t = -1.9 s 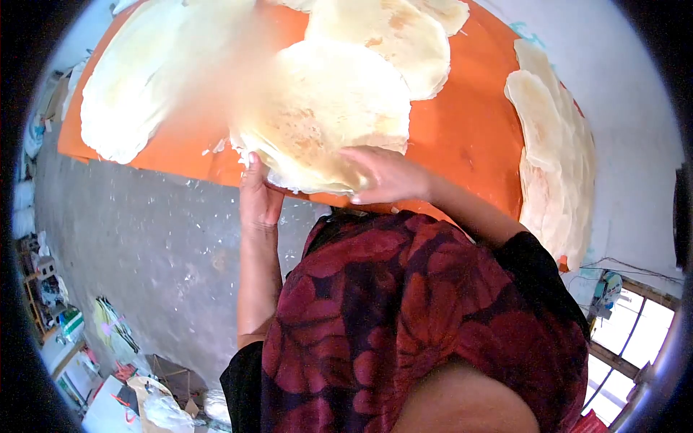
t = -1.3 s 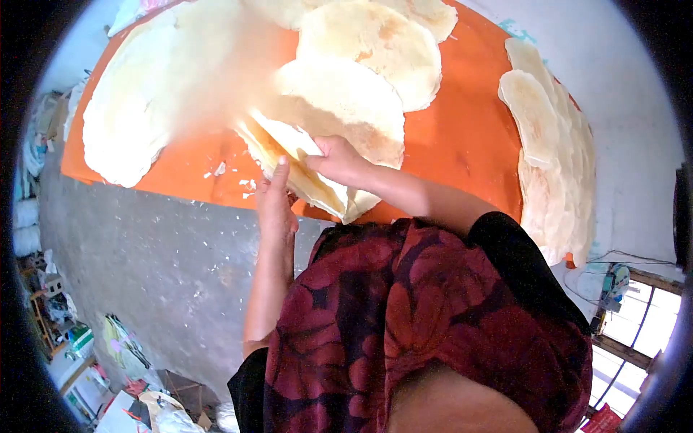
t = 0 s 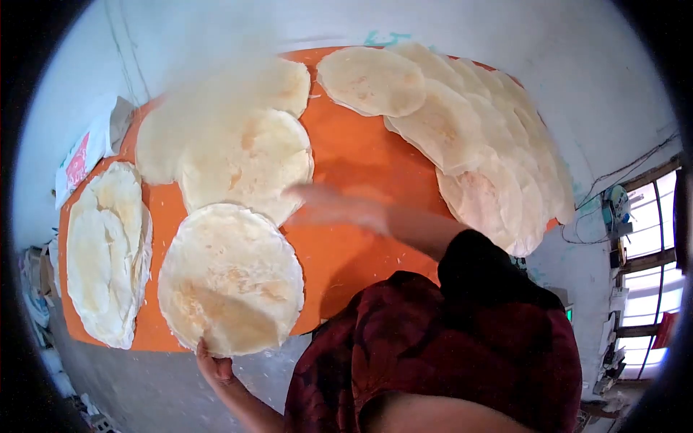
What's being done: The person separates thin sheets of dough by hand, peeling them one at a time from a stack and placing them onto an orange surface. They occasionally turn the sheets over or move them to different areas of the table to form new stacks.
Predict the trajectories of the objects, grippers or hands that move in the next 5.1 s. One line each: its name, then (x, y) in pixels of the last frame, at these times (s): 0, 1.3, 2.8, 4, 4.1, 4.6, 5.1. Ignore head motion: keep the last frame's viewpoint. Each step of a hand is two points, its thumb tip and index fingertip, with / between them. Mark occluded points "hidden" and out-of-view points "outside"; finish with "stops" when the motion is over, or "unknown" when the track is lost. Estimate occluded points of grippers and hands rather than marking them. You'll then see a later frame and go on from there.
thin batch of round dough sheets: (231, 279) (466, 207) (442, 216) stops
browned batch of round dough sheets: (247, 165) (247, 165) (257, 243) stops
left hand: (200, 337)/(205, 326) (223, 236)/(234, 239) (223, 314)/(231, 302) (195, 309)/(207, 293) (199, 302)/(209, 290) (206, 294)/(208, 282) (207, 293)/(210, 287)
right hand: (294, 218)/(287, 193) (442, 250)/(442, 241) (239, 318)/(231, 290) (240, 287)/(241, 286) (238, 293)/(240, 288) (218, 293)/(218, 286) (223, 284)/(219, 274)

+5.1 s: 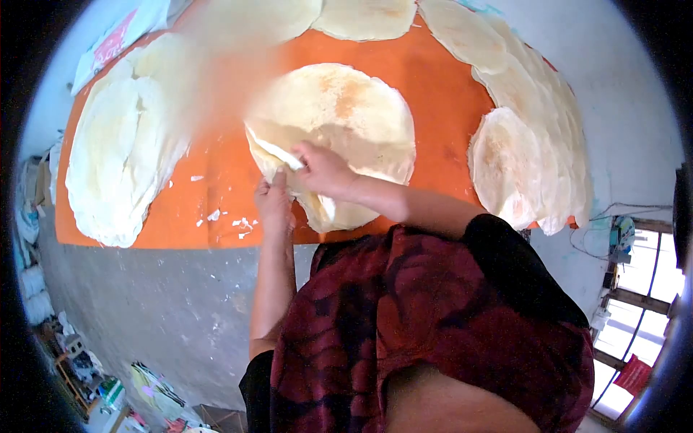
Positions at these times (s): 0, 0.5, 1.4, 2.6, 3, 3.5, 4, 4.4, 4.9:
browned batch of round dough sheets: (332, 141) (441, 73) (469, 110) stops
thin batch of round dough sheets: hidden (330, 148) (349, 142) (454, 24) (449, 29) stops
browned batch of round dough sheets: (363, 15) (363, 15) (363, 15) (363, 15) (358, 6) outside (279, 59) (301, 155) (301, 145)
left hand: (277, 170)/(280, 166) (262, 187)/(268, 185) (287, 178)/(288, 172) (270, 174)/(252, 163) (270, 169)/(252, 160) (269, 170)/(251, 161) (243, 170)/(258, 161) (217, 191)/(241, 169) (234, 180)/(251, 167)
right hand: (304, 163)/(299, 153) (497, 32)/(497, 29) (420, 171)/(417, 146) (424, 20)/(427, 17) (389, 24)/(387, 30) outside outside (347, 114)/(352, 100) (273, 217)/(268, 164)

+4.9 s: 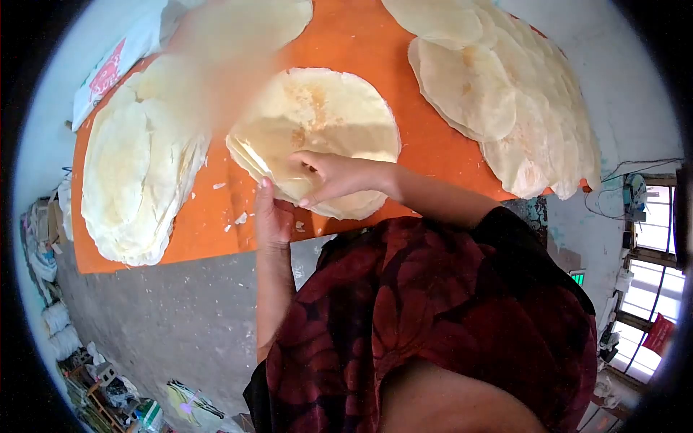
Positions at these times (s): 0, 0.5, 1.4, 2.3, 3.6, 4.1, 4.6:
browned batch of round dough sheets: (316, 141) (318, 140) (393, 26) outside outside outside hidden
thin batch of round dough sheets: hidden hidden (310, 155) (316, 127) (418, 41) stops
pale batch of round dough sheets: (251, 24) (251, 24) (251, 24) (251, 24) (250, 24) (235, 4) (321, 8)
left hand: (262, 178)/(275, 165) (270, 171)/(281, 160) (263, 202)/(270, 198) (271, 153)/(294, 143) (254, 187)/(235, 179) (256, 188)/(237, 180) (285, 174)/(291, 173)
right hand: (304, 207)/(292, 160) (308, 190)/(298, 147) outside (322, 175)/(308, 149) (293, 23)/(295, 30) outside outside

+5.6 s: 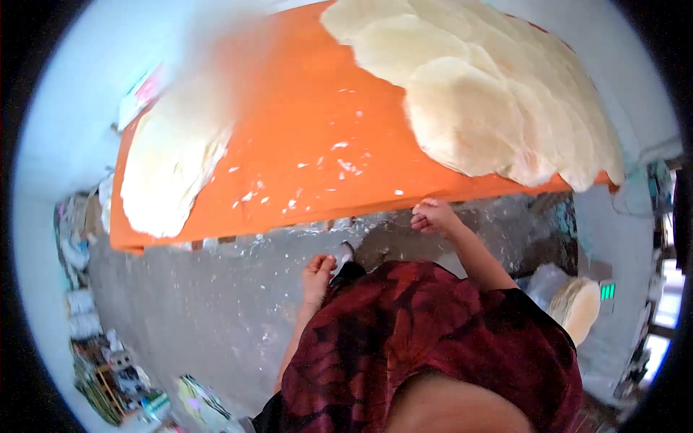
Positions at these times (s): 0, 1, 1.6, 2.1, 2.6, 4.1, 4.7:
large ragged pile of dough sheets: (175, 157) (175, 157) (175, 157) (175, 157) (174, 164) (164, 155) (158, 153)
left hand: (330, 256)/(333, 259) (170, 287)/(179, 286) (142, 241)/(148, 240) (137, 228)/(148, 229) (136, 215)/(146, 213) (119, 184)/(125, 180) (118, 189)/(123, 183)
right hand: (417, 206)/(415, 212) (202, 203)/(207, 209) (196, 183)/(202, 187) (192, 182)/(193, 186) (185, 177)/(193, 176) unknown

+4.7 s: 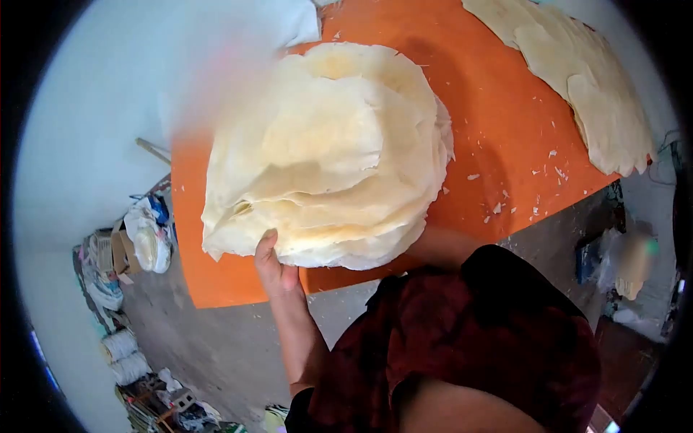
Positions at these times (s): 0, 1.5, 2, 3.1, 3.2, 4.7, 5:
large ragged pile of dough sheets: (325, 157) (492, 87) (326, 167) stops
thin round dough sheet: hidden hidden (330, 140) (282, 97) (268, 79) (464, 64) (464, 47)
thin round dough sheet: hidden hidden hidden hidden hidden (297, 103) (349, 132)
left hand: (272, 232)/(274, 218) (320, 131)/(328, 70) (273, 307)/(292, 296) (273, 238)/(287, 233) (274, 225)/(288, 219) (298, 119)/(300, 119) (264, 143)/(266, 145)

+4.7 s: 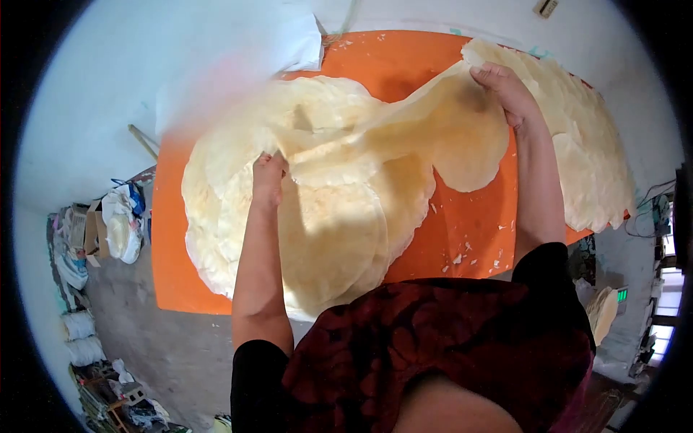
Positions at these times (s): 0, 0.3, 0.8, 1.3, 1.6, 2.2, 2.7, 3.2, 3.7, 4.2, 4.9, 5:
thin round dough sheet: (444, 124) (451, 103) (438, 88) (304, 209) (297, 225) (310, 225) (275, 229) (294, 236) (289, 249) (249, 140) (273, 140) (269, 140)
thin round dough sheet: (284, 135) (327, 171) (303, 218) (247, 245) (250, 235) (257, 242) (259, 250) (249, 254) (246, 252) hidden hidden hidden
left hand: (281, 151)/(283, 151) (247, 168)/(248, 170) (245, 251)/(248, 245) (264, 274)/(264, 276) (266, 279)/(266, 277) (266, 267)/(277, 266) (241, 293)/(242, 293) (250, 295)/(251, 297) (244, 283)/(258, 291) (257, 281)/(271, 280) (256, 214)/(263, 210) (255, 212)/(262, 209)
right hand: (475, 70)/(473, 77) (500, 75)/(495, 77) (465, 15)/(459, 17) (313, 259)/(308, 257) (336, 256)/(329, 251) (348, 273)/(338, 252) (280, 200)/(284, 192) (293, 293)/(288, 286) (280, 304)/(280, 291) (234, 108)/(241, 99) (279, 190)/(275, 188) (273, 195)/(270, 191)

